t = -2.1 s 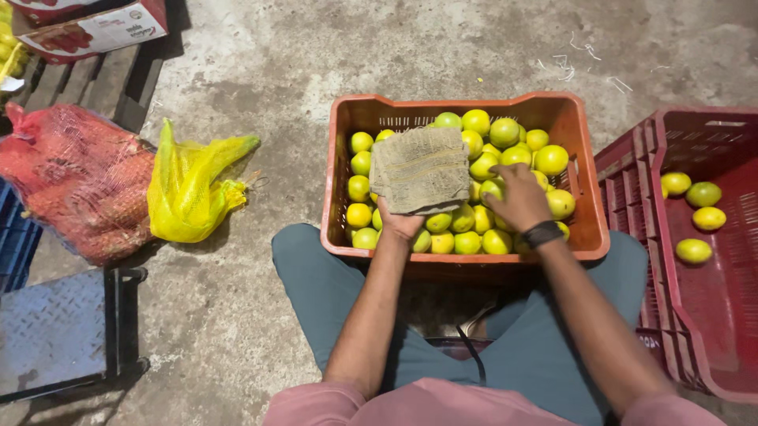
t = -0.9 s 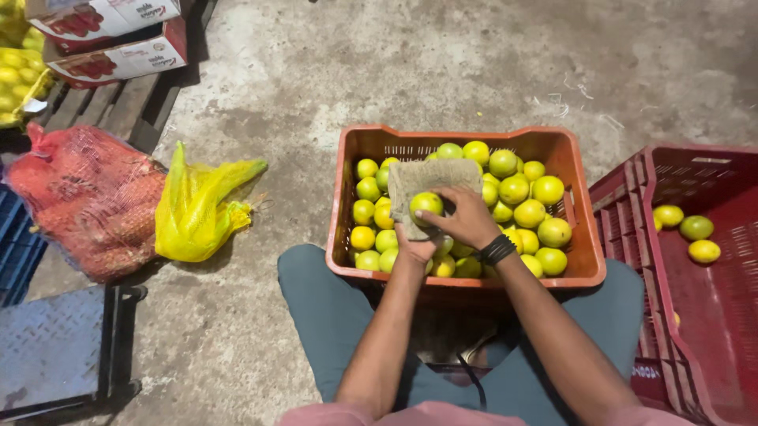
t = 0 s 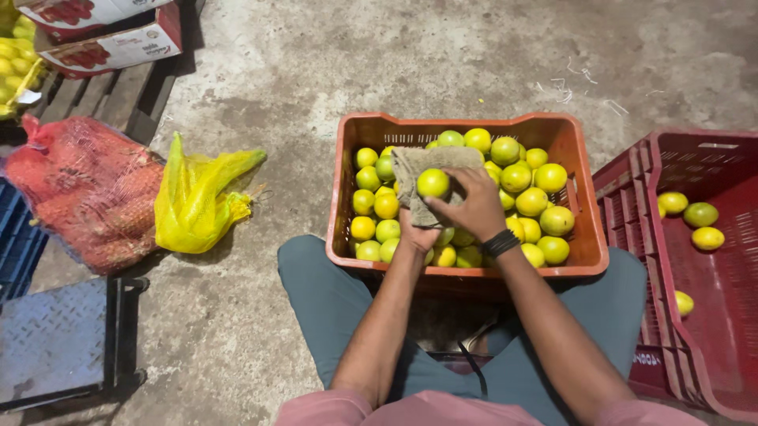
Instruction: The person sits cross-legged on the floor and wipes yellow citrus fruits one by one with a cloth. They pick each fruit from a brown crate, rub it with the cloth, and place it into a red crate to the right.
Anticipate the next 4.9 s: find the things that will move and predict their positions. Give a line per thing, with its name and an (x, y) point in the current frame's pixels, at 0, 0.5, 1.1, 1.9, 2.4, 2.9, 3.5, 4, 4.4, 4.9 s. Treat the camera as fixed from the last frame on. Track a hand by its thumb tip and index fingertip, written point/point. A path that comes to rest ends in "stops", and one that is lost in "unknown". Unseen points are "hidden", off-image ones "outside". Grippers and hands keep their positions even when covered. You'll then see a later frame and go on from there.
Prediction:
right hand: (430, 200)/(444, 174) (435, 193)/(441, 162) (431, 197)/(437, 173) (434, 196)/(440, 165) (438, 195)/(444, 163) (431, 196)/(436, 171) (437, 185)/(443, 164) (433, 188)/(439, 161) (430, 201)/(432, 163) (430, 200)/(436, 164)

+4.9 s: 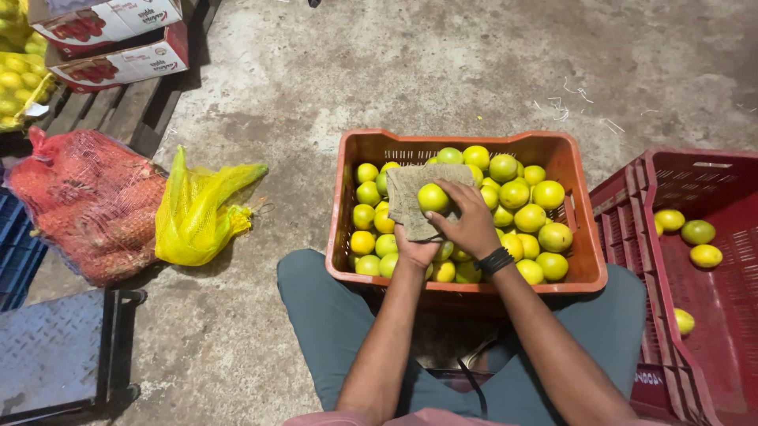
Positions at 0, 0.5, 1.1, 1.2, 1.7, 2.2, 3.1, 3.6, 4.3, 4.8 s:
grey-beige cloth: (417, 189) (426, 185) (427, 188) (429, 185) (431, 188) (422, 183) (428, 183) (429, 215) (422, 165) (436, 197)
green-yellow citrus fruit: (434, 199) (429, 207) (427, 214) (430, 209) (432, 216) (431, 197) (434, 201) (416, 219) (411, 169) (425, 200)
left hand: (402, 202)/(423, 187) (403, 203)/(423, 190) (404, 200)/(424, 189) (404, 203)/(423, 190) (406, 201)/(427, 189) (404, 201)/(425, 186) (409, 198)/(432, 184) (394, 199)/(418, 181) (395, 188)/(412, 169) (398, 200)/(423, 183)
right hand: (429, 216)/(435, 181) (425, 220)/(433, 189) (427, 222)/(431, 195) (432, 215)/(433, 186) (430, 215)/(434, 199) (423, 216)/(444, 174) (425, 219)/(438, 182) (720, 402)/(738, 253) outside unknown

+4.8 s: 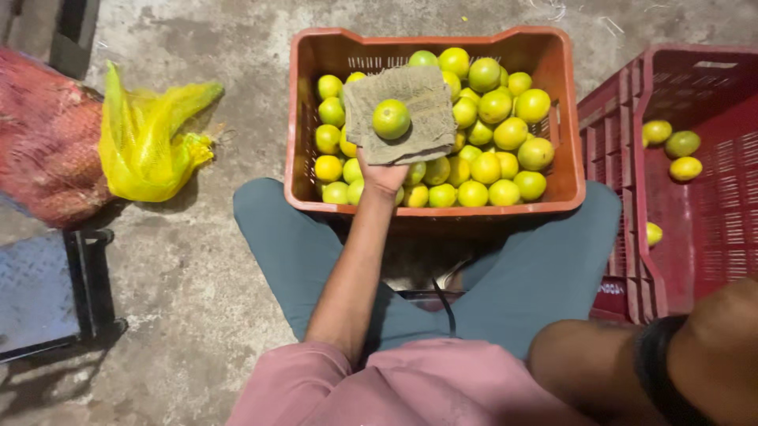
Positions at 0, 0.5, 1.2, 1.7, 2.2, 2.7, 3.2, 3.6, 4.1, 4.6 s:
grey-beige cloth: (403, 115) (403, 119) (380, 102) (381, 102) (382, 102) (384, 96) (396, 97) stops
green-yellow citrus fruit: (391, 118) (390, 123) (382, 105) (390, 107) (391, 112) (391, 114) (394, 121) (388, 125) stops

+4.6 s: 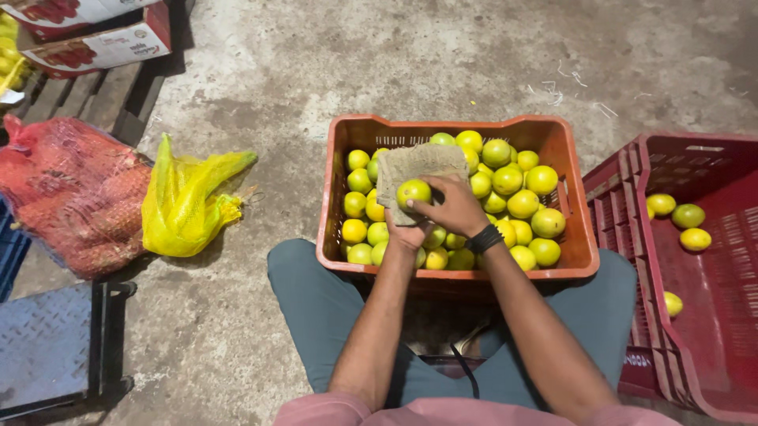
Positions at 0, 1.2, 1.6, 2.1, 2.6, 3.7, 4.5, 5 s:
grey-beige cloth: (417, 170) (412, 170) (413, 170) (421, 169) (424, 184) (412, 181) (391, 180) (401, 181)
green-yellow citrus fruit: (413, 196) (404, 194) (411, 192) (416, 199) (491, 198) (757, 362) stops
yellow citrus fruit: (468, 160) (468, 160) (468, 160) (468, 160) (468, 160) (464, 157) (407, 184) (424, 182)
right hand: (411, 207)/(417, 177) (406, 205)/(415, 167) (410, 204)/(414, 170) (411, 202)/(415, 174) (471, 203)/(486, 174) (461, 171)/(455, 145) (408, 201)/(411, 173) (422, 200)/(425, 169)

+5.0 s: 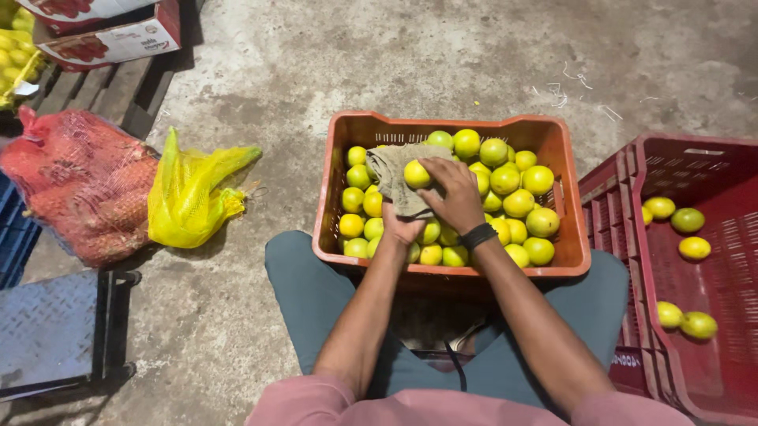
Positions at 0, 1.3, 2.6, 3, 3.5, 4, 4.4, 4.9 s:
grey-beige cloth: (400, 175) (412, 168) (406, 183) (409, 182) (412, 182) (414, 183) (422, 170) (421, 168)
yellow citrus fruit: (418, 174) (415, 189) (417, 179) (423, 163) (432, 169) (431, 164) (418, 193) (417, 196)
left hand: (392, 180)/(413, 168) (392, 185)/(417, 175) (399, 183)/(422, 173) stops
right hand: (418, 193)/(422, 163) (411, 201)/(418, 173) (409, 189)/(418, 158) (415, 185)/(421, 152) (417, 184)/(435, 156) (427, 188)/(432, 154) (424, 210)/(413, 173) (418, 213)/(418, 178)

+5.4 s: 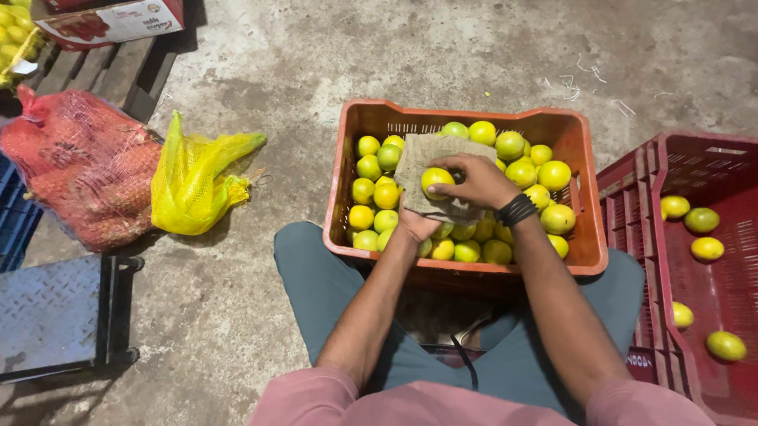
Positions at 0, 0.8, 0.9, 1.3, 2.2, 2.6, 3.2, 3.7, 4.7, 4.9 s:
grey-beige cloth: (436, 161) (423, 175) (421, 174) (427, 176) (424, 178) (423, 176) (432, 164) (431, 166) (430, 164) (420, 181)
yellow citrus fruit: (437, 182) (445, 168) (442, 170) (447, 173) (445, 162) (445, 164) (436, 187) (440, 183) (431, 182) (433, 162)
right hand: (433, 191)/(430, 165) (443, 188)/(434, 162) (441, 188)/(431, 165) (441, 185)/(453, 158) (438, 185)/(437, 149) (436, 189)/(442, 153) (431, 202)/(431, 168) (432, 195)/(437, 163) (432, 199)/(425, 160) (432, 189)/(428, 154)

